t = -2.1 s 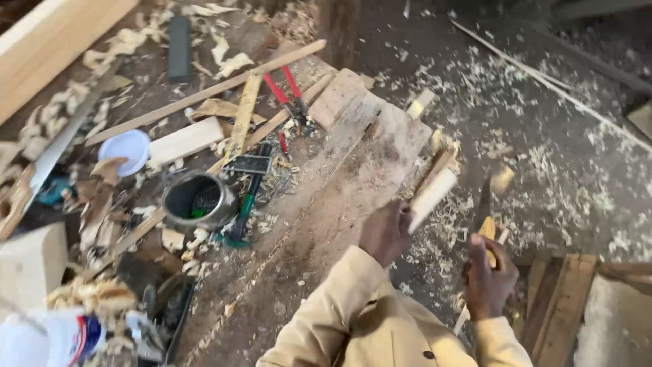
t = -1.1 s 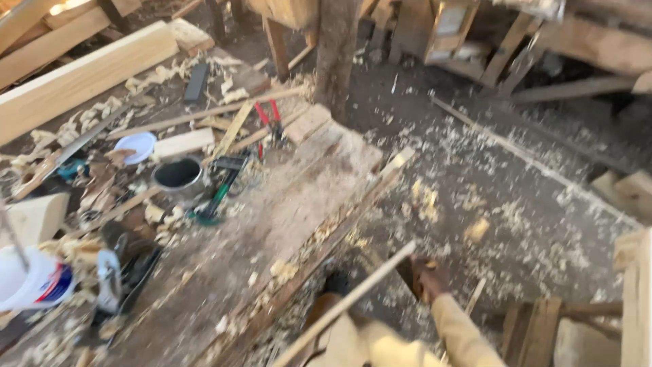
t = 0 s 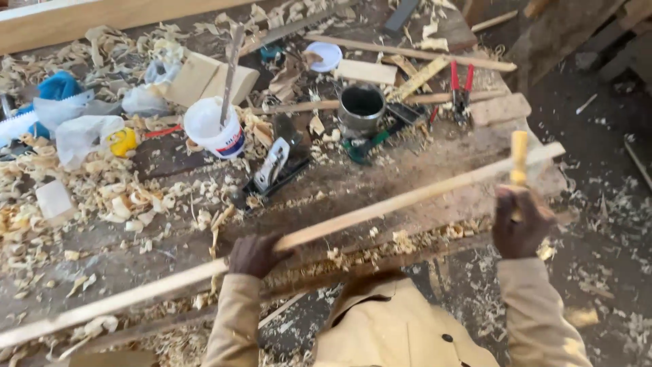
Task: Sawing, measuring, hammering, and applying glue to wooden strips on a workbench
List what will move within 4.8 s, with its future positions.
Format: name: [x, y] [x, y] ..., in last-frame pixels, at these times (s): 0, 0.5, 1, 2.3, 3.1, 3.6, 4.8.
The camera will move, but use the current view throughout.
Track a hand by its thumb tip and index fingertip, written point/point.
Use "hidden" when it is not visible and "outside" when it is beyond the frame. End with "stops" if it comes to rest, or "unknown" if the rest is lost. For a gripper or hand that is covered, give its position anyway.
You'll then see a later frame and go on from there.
long thin wooden strip: [280, 243] [284, 244] [284, 212] [314, 213] [282, 226] [284, 225] [287, 218]
handsaw with yellow handle: [520, 143] [380, 53] [401, 57] stops
try square with yellow blade: [416, 84] [416, 84] [416, 84] [408, 182] [414, 181] [415, 180] [417, 173]
red pencil: [432, 115] [432, 115] hidden [457, 214] [420, 199] [410, 194] [411, 221]
left hand: [293, 249]/[283, 244] [287, 252]/[274, 244] [288, 219]/[280, 208] [400, 212]/[395, 193] [393, 213]/[391, 196] [392, 211]/[390, 195] [390, 200]/[390, 188]
right hand: [503, 193]/[501, 201] [422, 86]/[432, 84] [423, 103]/[420, 98] [435, 208]/[446, 195] [412, 193]/[418, 192] [408, 185]/[405, 185] [396, 216]/[399, 195]

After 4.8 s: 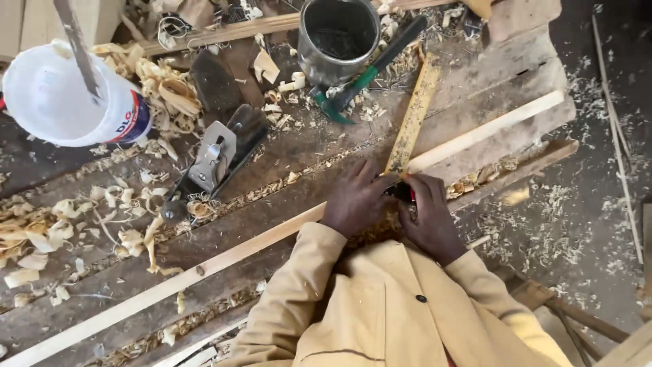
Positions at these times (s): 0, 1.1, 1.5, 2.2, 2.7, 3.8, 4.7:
long thin wooden strip: [260, 243] [314, 220] [365, 169] [552, 44] [524, 65] [540, 56] [549, 49]
handsaw with yellow handle: [479, 6] outside outside [621, 83] [606, 98] [612, 88] outside
try square with yellow blade: [412, 122] outside stops
red pencil: [413, 197] outside stops
left hand: [399, 198]/[395, 176] [399, 184]/[397, 168] [490, 94]/[486, 89] [549, 40]/outside [552, 36]/[572, 9] [544, 26]/[573, 12] [534, 38]/[577, 9]
right hand: [400, 205]/[404, 177] [472, 3]/outside [636, 126]/[631, 127] [617, 163]/[608, 160] [620, 176]/[604, 162] [610, 166]/[607, 149] [651, 65]/[648, 49]

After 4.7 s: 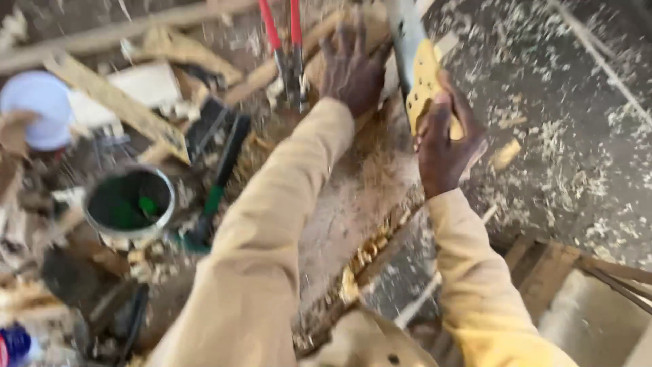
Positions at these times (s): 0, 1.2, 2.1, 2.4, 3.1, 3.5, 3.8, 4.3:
long thin wooden strip: [389, 82] [182, 302] [193, 292] [180, 296] [174, 305] [178, 306] [184, 291] [186, 307]
handsaw with yellow handle: [410, 46] [394, 141] [409, 31] [407, 154] [395, 25] [402, 170] [391, 21] [388, 20]
left hand: [372, 75]/[391, 37] [361, 82]/[343, 33] [369, 97]/[358, 36] [373, 78]/[352, 29] [361, 92]/[349, 37] [368, 84]/[349, 34] [367, 90]/[348, 40] [357, 83]/[348, 36]
right hand: [444, 114]/[443, 89] [424, 234]/[425, 212] [427, 102]/[430, 82] [430, 240]/[435, 213] [428, 112]/[428, 94] [429, 274]/[433, 250] [413, 100]/[416, 78] [411, 69]/[412, 45]

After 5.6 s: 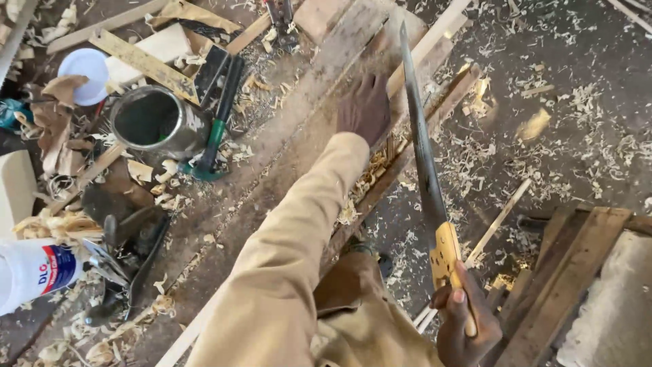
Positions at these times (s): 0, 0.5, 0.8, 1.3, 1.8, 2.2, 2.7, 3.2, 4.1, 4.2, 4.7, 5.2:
long thin wooden strip: [204, 318] [222, 292] [215, 289] [219, 284] [215, 311] [201, 321] [213, 328] [216, 299] [402, 72] [402, 67] [403, 64] [407, 75]
handsaw with yellow handle: [428, 183] [410, 73] [419, 173] [417, 191] [417, 183] [412, 46] [414, 66] [423, 101] [427, 109] [430, 175] [430, 97] [427, 50]
left hand: [380, 89]/[383, 75] [378, 94]/[383, 67] [376, 91]/[387, 74] [385, 87]/[388, 65] [393, 92]/[388, 69] [390, 88]/[388, 69] [389, 95]/[391, 73] [394, 86]/[392, 76] [397, 91]/[393, 75] [403, 85]/[393, 80] [407, 81]/[394, 80] [393, 91]/[395, 73]
right hand: [455, 294]/[455, 266] [429, 131]/[428, 107] [448, 251]/[437, 240] [443, 292]/[443, 275] [436, 272]/[443, 257] [430, 127]/[430, 105] [430, 108]/[431, 87] [432, 191]/[434, 175] [432, 180]/[441, 161] [444, 273]/[450, 257] [440, 159]/[444, 135] [440, 99]/[443, 75]

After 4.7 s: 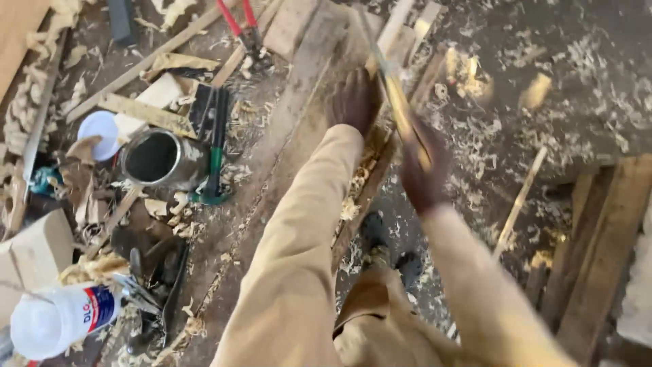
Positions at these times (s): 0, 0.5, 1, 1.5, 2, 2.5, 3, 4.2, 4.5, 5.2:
long thin wooden strip: [371, 66] [379, 75] [269, 260] [239, 333] [219, 336] [223, 324] [214, 333] [214, 317] stops
handsaw with yellow handle: [389, 87] [381, 47] [338, 48] [168, 56] [198, 45] [198, 45] [184, 58] [122, 48] stops
green and black claw hammer: [217, 153] [217, 153] [217, 153] [217, 153] [217, 153] [217, 153] [217, 153] [217, 153] [217, 153] [215, 166]
small bunch of nails: hidden hidden hidden hidden hidden hidden hidden [175, 72] [167, 62] [218, 177]
left hand: [378, 80]/[367, 82] [369, 93]/[367, 76] [344, 151]/[330, 136] [256, 283]/[245, 276] [240, 275]/[239, 278] [274, 254]/[247, 261] [257, 253]/[237, 269] [249, 136]/[255, 145] [218, 137]/[230, 138] [205, 173]/[212, 165]
right hand: [410, 139]/[411, 117] [401, 86]/[401, 65] [389, 131]/[386, 103] [251, 102]/[227, 88] [368, 84]/[352, 77] [350, 90]/[345, 89] [281, 103]/[254, 84] [183, 79]/[187, 67] [167, 69]/[170, 68] [196, 134]/[186, 143]

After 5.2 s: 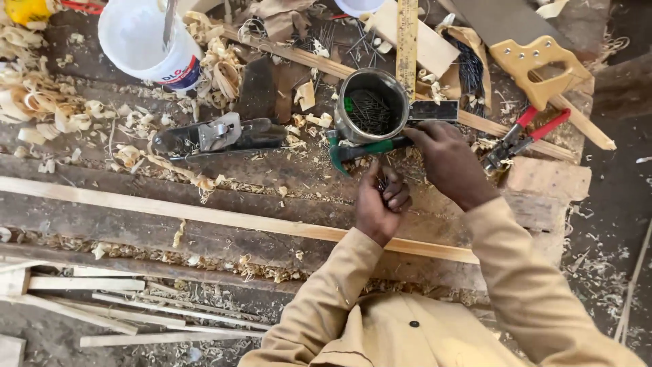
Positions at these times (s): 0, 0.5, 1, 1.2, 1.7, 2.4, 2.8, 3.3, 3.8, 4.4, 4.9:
long thin wooden strip: [224, 218] [224, 218] [224, 218] [224, 218] [261, 217] [263, 210] [262, 203] [254, 202] [251, 192] stops
green and black claw hammer: [379, 147] [413, 195] [438, 277] [469, 301] [521, 339] [518, 327] [508, 311] [506, 316] [495, 303] [465, 297] [457, 296]
small bunch of nails: [382, 183] [371, 243] [414, 303] [436, 327] hidden hidden hidden hidden hidden [417, 311] [412, 302]
single nail: hidden hidden hidden hidden [507, 288] [506, 288] [509, 289] [499, 291] [494, 300] [486, 314] [486, 314]
left hand: [380, 163]/[394, 178] [357, 222]/[381, 233] [429, 296]/[425, 303] [448, 329]/[446, 326] [498, 273]/[498, 271] [494, 273]/[497, 273] [494, 271]/[495, 272] [480, 273]/[494, 273] [503, 340]/[507, 350] [416, 297]/[421, 301] [413, 304]/[416, 298]
right hand: [422, 147]/[408, 135] [388, 242]/[389, 228] [427, 314]/[432, 315] [453, 333]/[461, 335] outside outside/[500, 365] [513, 364]/[498, 357] outside [475, 337]/[482, 339] [432, 329]/[433, 342] [428, 336]/[429, 338]

